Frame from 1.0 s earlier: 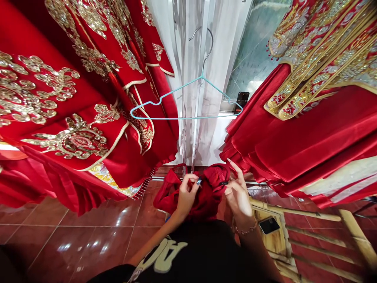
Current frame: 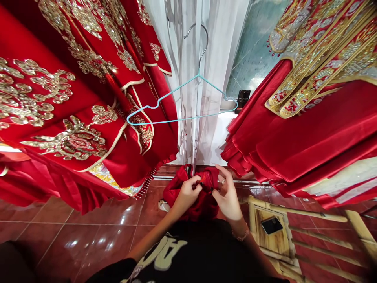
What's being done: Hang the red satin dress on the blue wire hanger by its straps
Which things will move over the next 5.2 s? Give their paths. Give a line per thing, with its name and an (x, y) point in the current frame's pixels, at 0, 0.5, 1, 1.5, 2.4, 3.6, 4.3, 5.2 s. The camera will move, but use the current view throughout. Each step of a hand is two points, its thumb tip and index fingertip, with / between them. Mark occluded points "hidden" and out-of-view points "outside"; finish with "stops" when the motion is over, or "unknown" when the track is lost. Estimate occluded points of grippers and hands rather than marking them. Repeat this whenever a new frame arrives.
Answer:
red satin dress: (197, 197) (194, 196) (192, 198) (198, 187) (193, 179) (186, 178) (190, 176) (192, 175)
blue wire hanger: (192, 100) (192, 100) (192, 100) (192, 100) (198, 99) (200, 106) (198, 102) (198, 102)
left hand: (202, 185)/(204, 186) (196, 186)/(205, 177) (188, 181)/(191, 176) unknown
right hand: (210, 189)/(214, 165) (229, 187)/(222, 176) (204, 179)/(199, 181) (239, 149)/(238, 144) (237, 113)/(233, 109) (240, 114)/(234, 111) (229, 159)/(226, 156) (247, 132)/(284, 117)

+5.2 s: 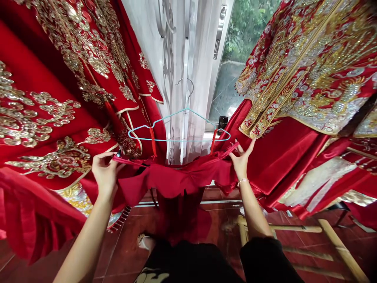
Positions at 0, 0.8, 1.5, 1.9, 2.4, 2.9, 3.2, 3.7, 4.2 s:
red satin dress: (180, 193) (180, 188) (175, 186) (178, 186) (181, 183) (181, 183) (177, 182) (177, 182) (178, 176)
left hand: (120, 154)/(111, 156) (131, 130)/(130, 128) (148, 130)/(157, 114) (131, 156)/(134, 147) unknown
right hand: (226, 151)/(252, 139) (224, 136)/(218, 128) (223, 134)/(218, 134) (228, 143)/(230, 132) (229, 135)/(227, 130) (220, 133)/(215, 133) (217, 133)/(220, 137) unknown

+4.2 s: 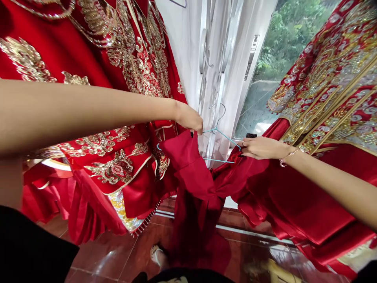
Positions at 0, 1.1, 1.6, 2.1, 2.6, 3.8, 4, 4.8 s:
red satin dress: (200, 195) (205, 203) (197, 198) (197, 198) (199, 203) (202, 203) (201, 200) (201, 204)
blue wire hanger: hidden (213, 144) (211, 144) (211, 144) (211, 144) (211, 144) (211, 144) (214, 153)
left hand: (190, 131)/(195, 134) (197, 138)/(211, 129) unknown

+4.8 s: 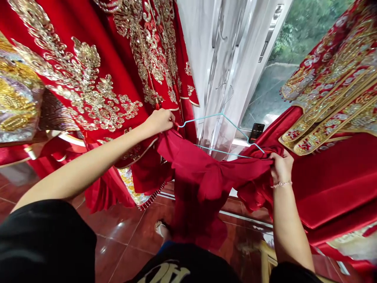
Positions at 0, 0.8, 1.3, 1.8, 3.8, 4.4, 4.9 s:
red satin dress: (203, 185) (202, 186) (207, 185) (209, 188) (206, 215) (201, 217) (203, 197)
blue wire hanger: (219, 136) (219, 137) (222, 137) (222, 129) stops
left hand: (169, 123)/(174, 125) (172, 120)/(175, 122) (166, 118)/(169, 118) (159, 139)/(168, 136) (204, 190)/(201, 197) (200, 196)/(199, 201) (145, 159)/(151, 156)
right hand: (270, 156)/(276, 156) (267, 155)/(272, 154) (270, 164)/(279, 163) (274, 170)/(284, 177) (242, 210)/(248, 200) (223, 190)/(220, 182) (259, 149)/(259, 141)

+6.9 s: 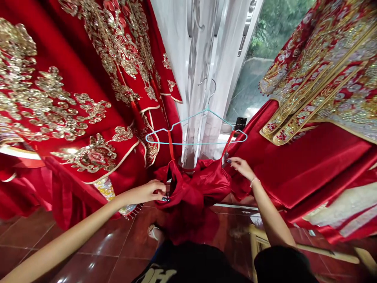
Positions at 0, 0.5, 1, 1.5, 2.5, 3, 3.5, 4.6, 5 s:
red satin dress: (193, 195) (192, 197) (191, 198) (193, 189) (192, 187) (190, 189) (194, 183) (198, 181) (197, 185)
left hand: (167, 194)/(160, 198) (156, 170)/(159, 165) (147, 151)/(143, 152) (159, 125)/(141, 119) (155, 142)/(161, 131) (145, 146)/(148, 151) (168, 93)/(168, 97) (234, 142)/(233, 144) (218, 140)/(223, 144)
right hand: (230, 160)/(228, 159) (228, 175)/(225, 172) (238, 169)/(235, 166) (246, 147)/(272, 133) (252, 138)/(253, 128) (247, 140)/(246, 122) (251, 138)/(237, 126) (252, 125)/(256, 102) (224, 102)/(218, 89)

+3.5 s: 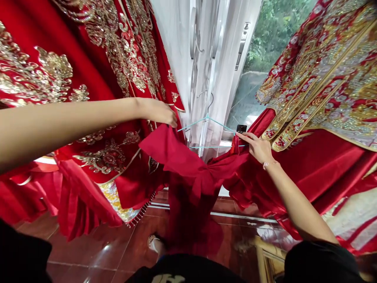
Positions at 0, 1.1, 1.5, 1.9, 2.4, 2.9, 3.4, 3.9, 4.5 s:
left hand: (171, 105)/(172, 108) (234, 148)/(232, 150) (218, 147)/(223, 150) (180, 138)/(177, 123) (179, 141)/(179, 121) (173, 138)/(177, 125) (171, 142)/(177, 126) (172, 141)/(176, 127) (168, 132)/(172, 118)
right hand: (249, 144)/(236, 133) (249, 132)/(252, 111) (222, 112)/(216, 101) (231, 136)/(231, 120) (220, 144)/(227, 126) (236, 140)/(229, 134) (230, 147)/(230, 131) (237, 144)/(233, 136) (242, 142)/(239, 136)

